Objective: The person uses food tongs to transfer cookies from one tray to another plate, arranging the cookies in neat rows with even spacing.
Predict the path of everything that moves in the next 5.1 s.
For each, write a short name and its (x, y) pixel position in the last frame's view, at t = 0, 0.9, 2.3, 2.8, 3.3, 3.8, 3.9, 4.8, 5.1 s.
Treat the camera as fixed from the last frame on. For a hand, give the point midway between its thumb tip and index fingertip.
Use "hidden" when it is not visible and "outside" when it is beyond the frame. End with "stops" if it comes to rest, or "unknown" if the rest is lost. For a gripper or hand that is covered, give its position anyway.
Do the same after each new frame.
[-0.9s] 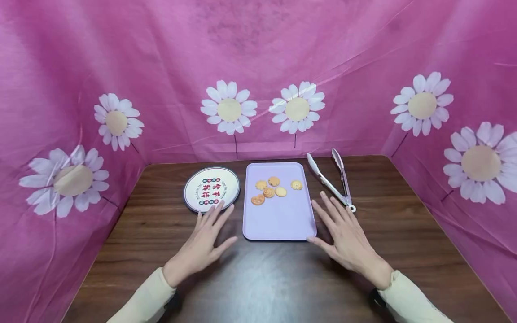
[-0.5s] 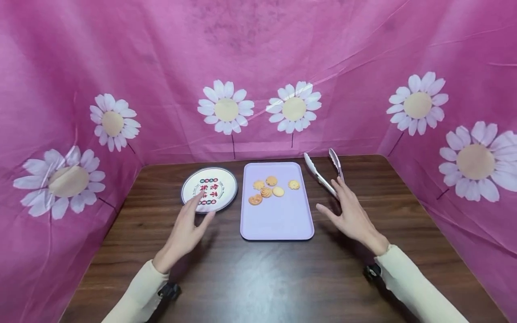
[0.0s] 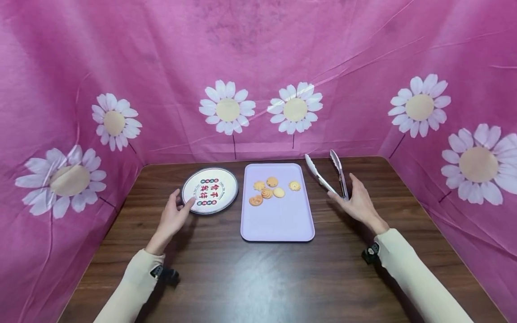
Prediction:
white food tongs: (331, 179) (330, 177) (326, 175) (325, 176) (318, 184) (312, 186) stops
right hand: (349, 184) (340, 180) (339, 178) (338, 179) (332, 186) (328, 186) stops

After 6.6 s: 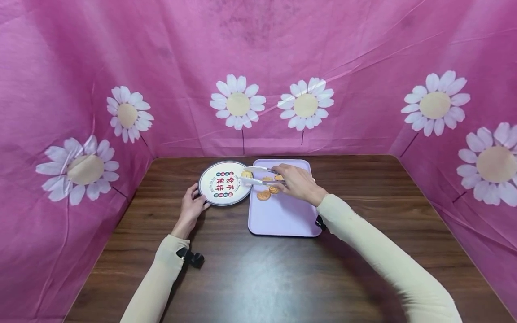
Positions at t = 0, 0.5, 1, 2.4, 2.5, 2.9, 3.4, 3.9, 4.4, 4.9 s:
white food tongs: (263, 176) (250, 175) (242, 176) (228, 177) (228, 178) (229, 172) (250, 172) (271, 178) (286, 185) (296, 189)
round golden yellow cookie: (246, 175) (236, 174) (227, 176) (214, 176) stops
right hand: (276, 178) (263, 177) (251, 178) (240, 177) (239, 177) (240, 174) (265, 175) (285, 181) (301, 188) (312, 193)

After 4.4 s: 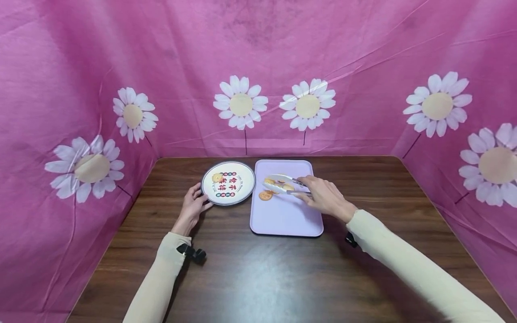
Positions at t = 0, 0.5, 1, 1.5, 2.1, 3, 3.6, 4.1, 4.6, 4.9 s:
white food tongs: (288, 185) (297, 189) (305, 190) (307, 192) (307, 192) (305, 188) (287, 184) (268, 179) (255, 180) (250, 180)
round pale yellow cookie: hidden (288, 187) (288, 187) (288, 187) (288, 187) (286, 182) (268, 179) (251, 175) (240, 180) (235, 179)
right hand: (302, 188) (314, 193) (320, 194) (323, 196) (324, 196) (321, 192) (302, 187) (282, 181) (269, 183) (264, 183)

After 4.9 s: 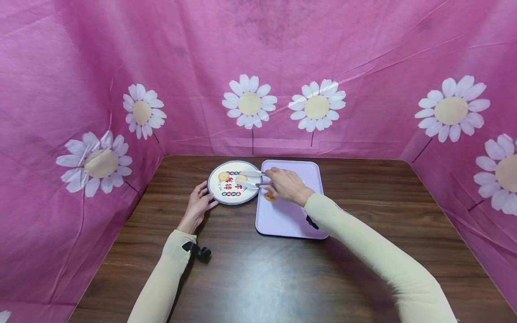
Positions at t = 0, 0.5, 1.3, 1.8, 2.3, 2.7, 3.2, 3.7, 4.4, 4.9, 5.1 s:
white food tongs: (257, 180) (255, 179) (252, 177) (252, 174) (264, 170) (281, 178) (294, 185) (303, 191) stops
right hand: (271, 183) (267, 180) (263, 178) (264, 175) (278, 173) (294, 181) (308, 188) (317, 194) stops

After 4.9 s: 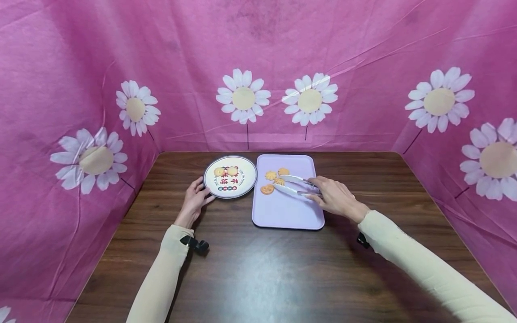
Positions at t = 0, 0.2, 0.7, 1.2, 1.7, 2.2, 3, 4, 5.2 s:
white food tongs: (298, 187) (299, 187) (298, 186) (291, 180) (278, 173) (267, 170) (261, 169) (260, 169) (286, 185)
round golden brown cookie: (279, 182) (279, 182) (279, 180) (273, 175) (261, 169) (251, 168) (245, 169) stops
right hand: (313, 189) (313, 190) (313, 189) (307, 183) (291, 176) (280, 172) (273, 171) (275, 171) (300, 187)

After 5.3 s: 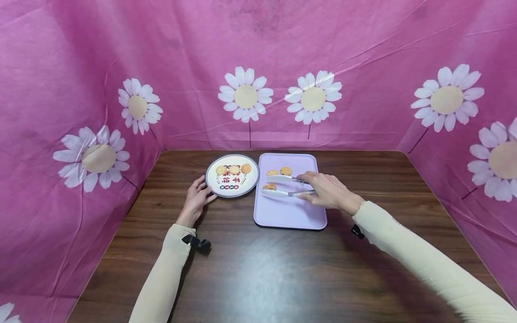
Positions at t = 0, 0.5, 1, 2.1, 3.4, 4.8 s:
white food tongs: (289, 187) (289, 189) (290, 191) (289, 191) (258, 180) (234, 184)
round orange-brown cookie: (270, 188) (270, 188) (270, 187) (269, 187) (240, 179) (221, 180)
right hand: (303, 188) (303, 191) (305, 194) (304, 193) (270, 183) (247, 185)

